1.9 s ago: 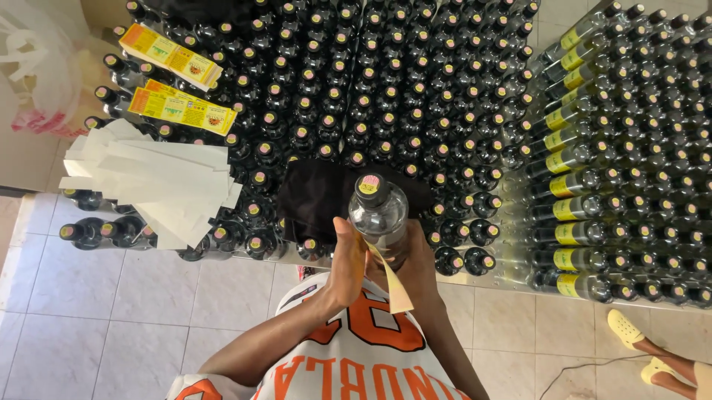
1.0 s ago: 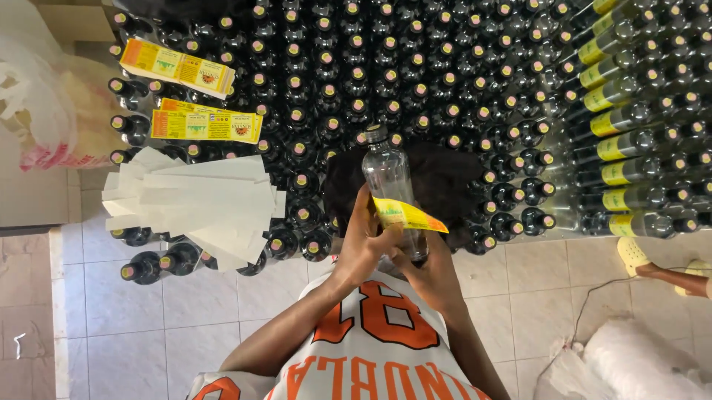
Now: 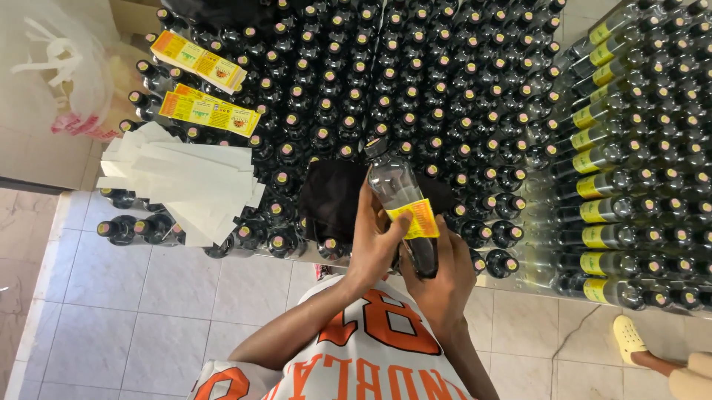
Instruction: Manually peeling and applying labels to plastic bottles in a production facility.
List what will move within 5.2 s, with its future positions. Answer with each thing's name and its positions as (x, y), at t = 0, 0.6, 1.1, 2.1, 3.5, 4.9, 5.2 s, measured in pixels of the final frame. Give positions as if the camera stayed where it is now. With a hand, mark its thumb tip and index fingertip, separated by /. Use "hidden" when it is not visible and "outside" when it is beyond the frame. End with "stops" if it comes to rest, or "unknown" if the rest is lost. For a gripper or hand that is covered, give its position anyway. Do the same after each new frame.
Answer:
clear plastic bottle with black cap: (404, 208) (407, 208) (405, 209) (416, 205) (457, 204) (595, 87) (591, 83)
yellow printed label: (413, 220) (414, 215) (409, 222) (422, 215) (459, 214) (584, 93) (582, 91)
left hand: (410, 219)/(373, 171) (416, 214)/(390, 175) (413, 219)/(409, 190) (423, 208)/(421, 176) (489, 236)/(475, 208) (364, 245)/(346, 219) (375, 236)/(360, 209)
right hand: (404, 247)/(439, 217) (411, 242)/(443, 220) (398, 261)/(438, 217) (411, 248)/(450, 218) (448, 258)/(488, 216) (608, 72)/(614, 63) (607, 71)/(610, 63)

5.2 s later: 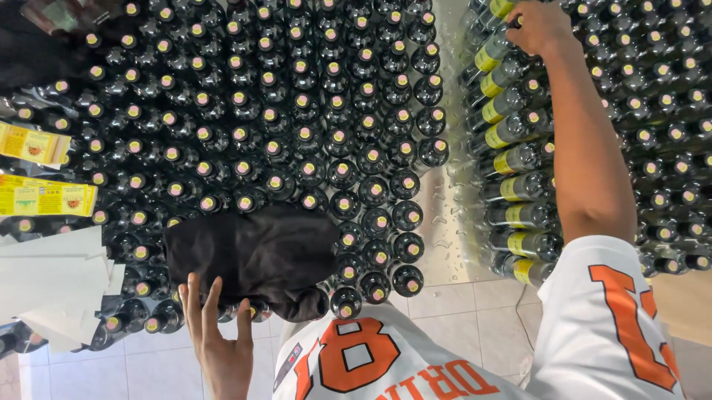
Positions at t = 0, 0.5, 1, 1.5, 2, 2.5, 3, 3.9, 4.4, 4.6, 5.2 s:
clear plastic bottle with black cap: (433, 152) (434, 158) (473, 200) (213, 276) (193, 279) (181, 284) stops
label with white backing strip: hidden hidden hidden hidden hidden hidden hidden (8, 218) (198, 324) (239, 327) (254, 332)
left hand: (245, 304)/(219, 281) (227, 298)/(214, 279) (191, 285)/(173, 262) (184, 271)/(154, 241) (181, 266)/(164, 234) (174, 265)/(159, 240) (158, 267)/(142, 250) (63, 229)/(60, 226) (197, 334)/(186, 326) (222, 327)/(211, 312) (229, 336)/(233, 319)
right hand: (507, 30)/(510, 20) (425, 180)/(442, 139) (442, 195)/(505, 181) (227, 249)/(267, 218) (205, 247)/(241, 220) (239, 242)/(252, 219) (293, 252)/(273, 244) (320, 249)/(317, 234) (197, 333)/(198, 314) (218, 327)/(220, 311) (252, 316)/(263, 305)

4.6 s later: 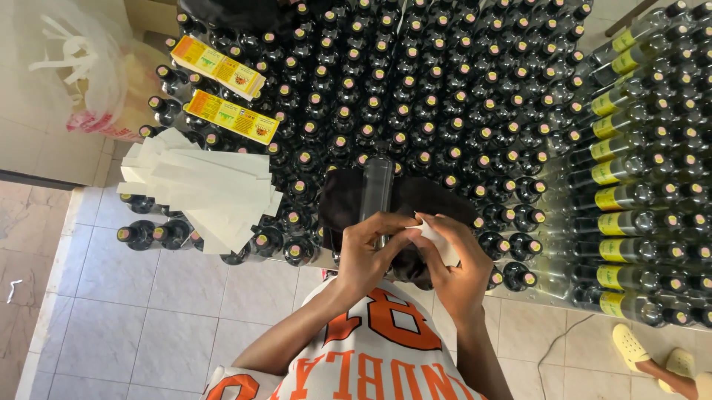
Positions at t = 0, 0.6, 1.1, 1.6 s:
label with white backing strip: (437, 238) (440, 249) (443, 252) (479, 226)
left hand: (417, 236)/(417, 219) (427, 243)/(433, 230) (433, 247)/(438, 229) (430, 245)/(426, 220)
right hand: (409, 237)/(425, 220) (434, 237)/(441, 232) (445, 243)/(456, 221) (517, 235)/(522, 221)

